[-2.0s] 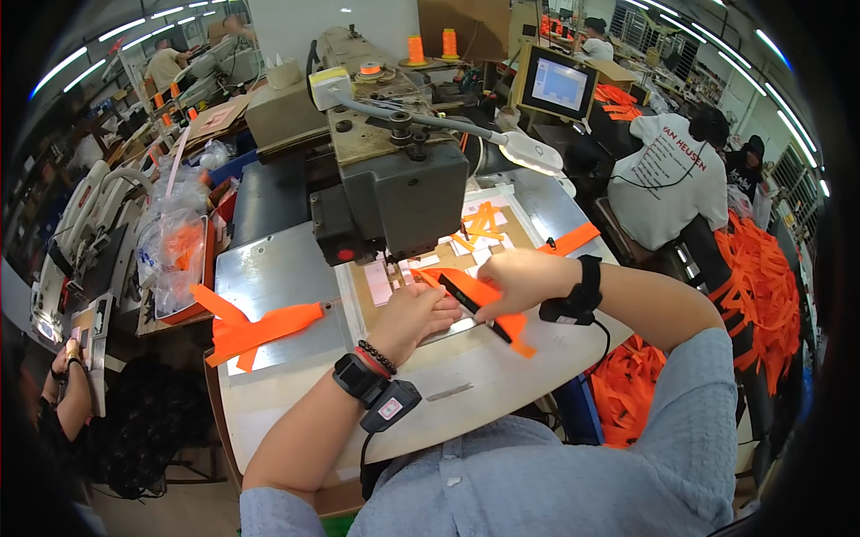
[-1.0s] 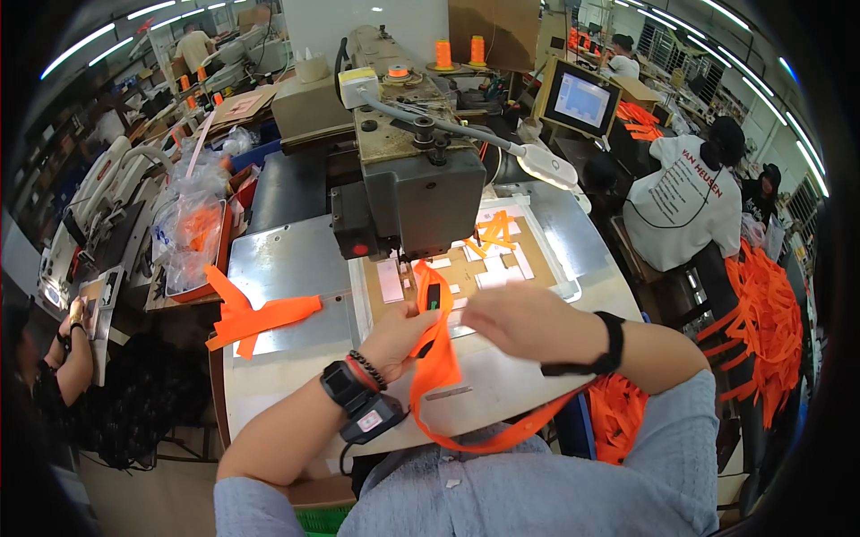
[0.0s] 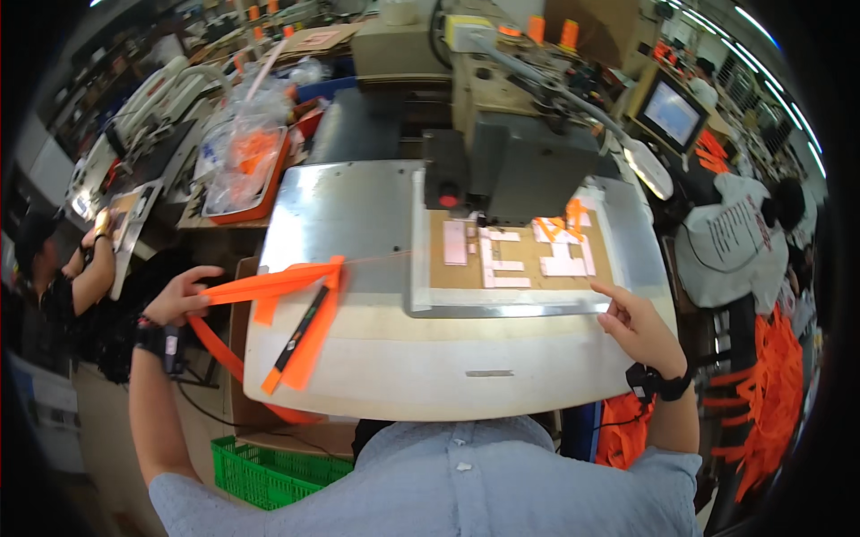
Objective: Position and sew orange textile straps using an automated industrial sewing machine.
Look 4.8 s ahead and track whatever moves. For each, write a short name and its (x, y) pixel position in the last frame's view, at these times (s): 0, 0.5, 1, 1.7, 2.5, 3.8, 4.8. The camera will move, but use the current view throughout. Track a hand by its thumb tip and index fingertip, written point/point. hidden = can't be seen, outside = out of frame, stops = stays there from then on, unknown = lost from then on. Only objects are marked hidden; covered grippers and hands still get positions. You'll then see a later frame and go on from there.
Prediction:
orange strap with black printed label: (301, 333) (315, 297) stops
short wide orange strip: hidden hidden hidden hidden hidden (689, 325) (528, 268)
left hand: (208, 303)/(218, 273) (314, 359)/(317, 346) (310, 305)/(301, 301) (508, 347)/(509, 345) (504, 348)/(505, 346) (515, 351)/(517, 348) (493, 276)/(498, 266)
right hand: (604, 321)/(596, 288) (675, 329)/(677, 331) (628, 412)/(628, 411) (629, 351)/(638, 349) (632, 353)/(638, 351) (693, 312)/(690, 311) (554, 272)/(536, 258)

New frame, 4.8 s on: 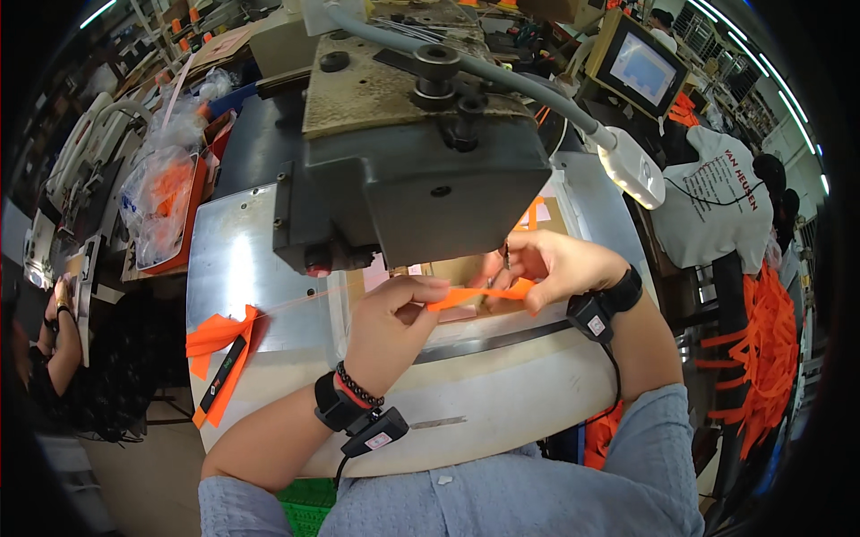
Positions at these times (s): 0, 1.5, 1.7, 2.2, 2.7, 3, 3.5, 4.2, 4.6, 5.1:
short wide orange strip: (477, 294) (482, 264) (484, 265) (483, 265) (486, 266) (475, 269) (471, 271) (477, 267) (494, 260) (483, 251)
left hand: (436, 305)/(441, 293) (434, 325)/(440, 287) (431, 326)/(439, 288) (432, 327)/(438, 286) (434, 329)/(440, 288) (432, 331)/(437, 288) (433, 330)/(438, 287) (432, 325)/(433, 283) (425, 322)/(429, 280) (403, 308)/(412, 266)
right hand: (510, 301)/(486, 280) (519, 272)/(521, 263) (527, 270)/(536, 260) (537, 256)/(547, 260) (537, 260)/(544, 261) (501, 263)/(510, 253) (491, 263)/(494, 252) (505, 269)/(504, 246) (668, 279)/(672, 263) (612, 396)/(612, 395)

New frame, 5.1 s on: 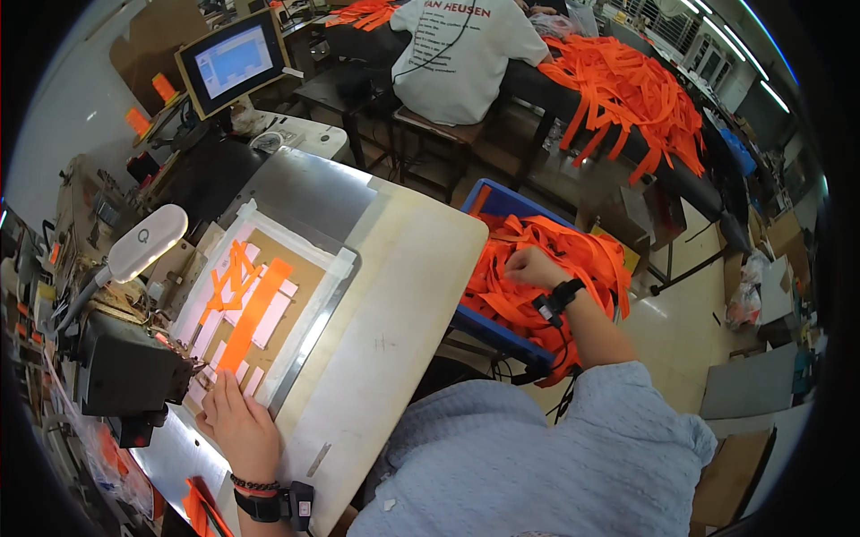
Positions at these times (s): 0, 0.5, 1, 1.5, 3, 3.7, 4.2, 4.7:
long orange strap with black slider: hidden hidden (541, 287) (605, 130) (263, 290) stops
left hand: (247, 403)/(226, 374) (245, 401)/(224, 372) (247, 399)/(226, 370) (251, 393)/(229, 367) (271, 393)/(241, 371) stops
right hand: (507, 276)/(508, 274) (483, 305)/(493, 292) (526, 263)/(536, 277) (648, 56)/(625, 57) (261, 307)/(259, 299) (251, 320)/(251, 314) stops

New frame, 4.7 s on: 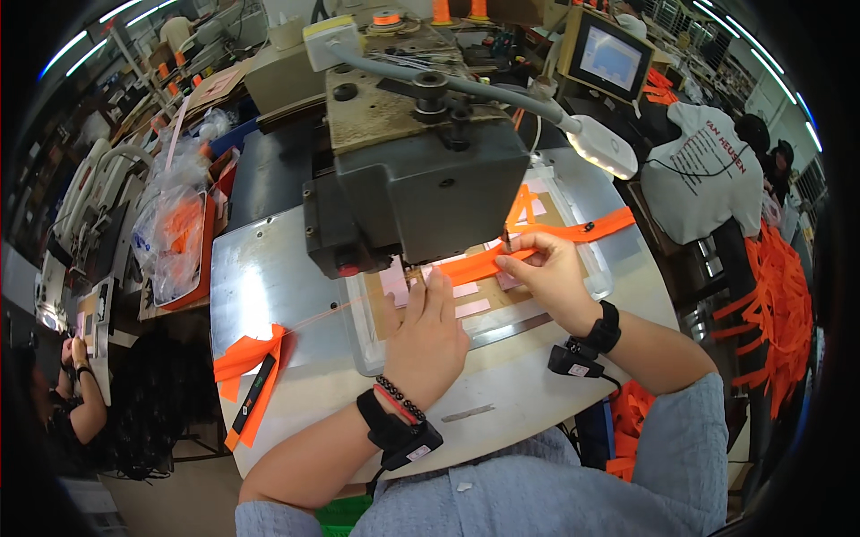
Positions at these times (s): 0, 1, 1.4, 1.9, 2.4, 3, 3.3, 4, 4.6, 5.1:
long orange strap with black slider: (531, 248) (531, 251) (588, 230) (572, 233) (564, 236) (563, 234) (594, 227) (517, 263) (502, 259) (507, 265)
small orange tab: hidden (512, 206) (455, 270) (450, 270) (442, 271) (446, 271) (453, 270) (447, 272) stops
right hand: (501, 259)/(503, 251) (520, 240)/(525, 231) (473, 271)/(483, 269) (459, 269)/(472, 270) (453, 270)/(462, 269) (455, 270)/(467, 270) (483, 273)/(467, 257) (457, 274)/(458, 267) stops

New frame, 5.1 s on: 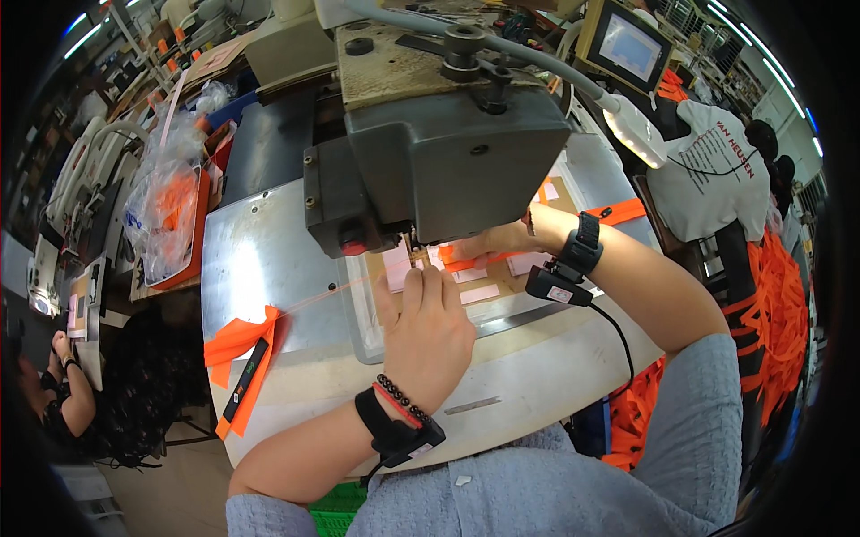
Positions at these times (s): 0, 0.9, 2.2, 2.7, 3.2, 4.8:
long orange strap with black slider: (517, 250) (600, 218) (536, 215) (544, 215) (533, 217) (547, 233)
left hand: (455, 316)/(444, 273) (451, 313)/(442, 267) (409, 302)/(407, 257) (412, 303)/(412, 257) (405, 311)/(405, 264) (455, 310)/(443, 267)
right hand: (458, 255)/(461, 246) (459, 260)/(481, 252) (620, 343)/(623, 338) (640, 306)/(639, 302) (637, 303)/(638, 305) (518, 311)/(520, 292)

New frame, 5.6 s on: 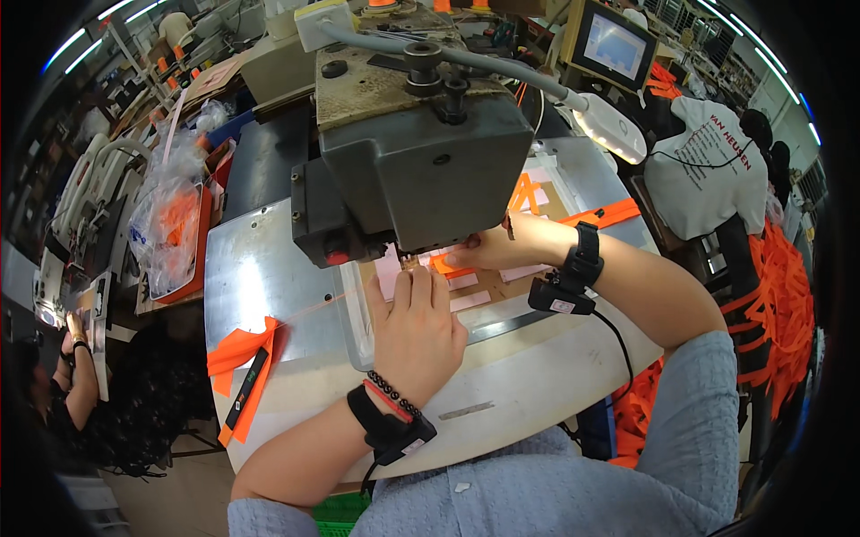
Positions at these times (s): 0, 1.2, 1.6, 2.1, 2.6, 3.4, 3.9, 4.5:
long orange strap with black slider: (575, 222) (585, 215) (583, 213) (549, 228) (535, 220) (540, 228) (597, 218) (564, 224)
short wide orange strip: hidden hidden hidden hidden hidden (700, 290) (491, 258) (464, 271)
left hand: (447, 317)/(435, 280) (456, 327)/(442, 278) (452, 329)/(442, 278) (427, 322)/(424, 275) (411, 320)/(411, 272) (426, 326)/(420, 278) (454, 328)/(441, 280) (457, 333)/(442, 286)
right hand: (451, 260)/(468, 254) (441, 261)/(443, 253) (485, 251)/(494, 233) (690, 303)/(686, 309) (622, 339)/(629, 334) (709, 284)/(706, 279) (497, 251)/(510, 254) (460, 265)/(451, 238)

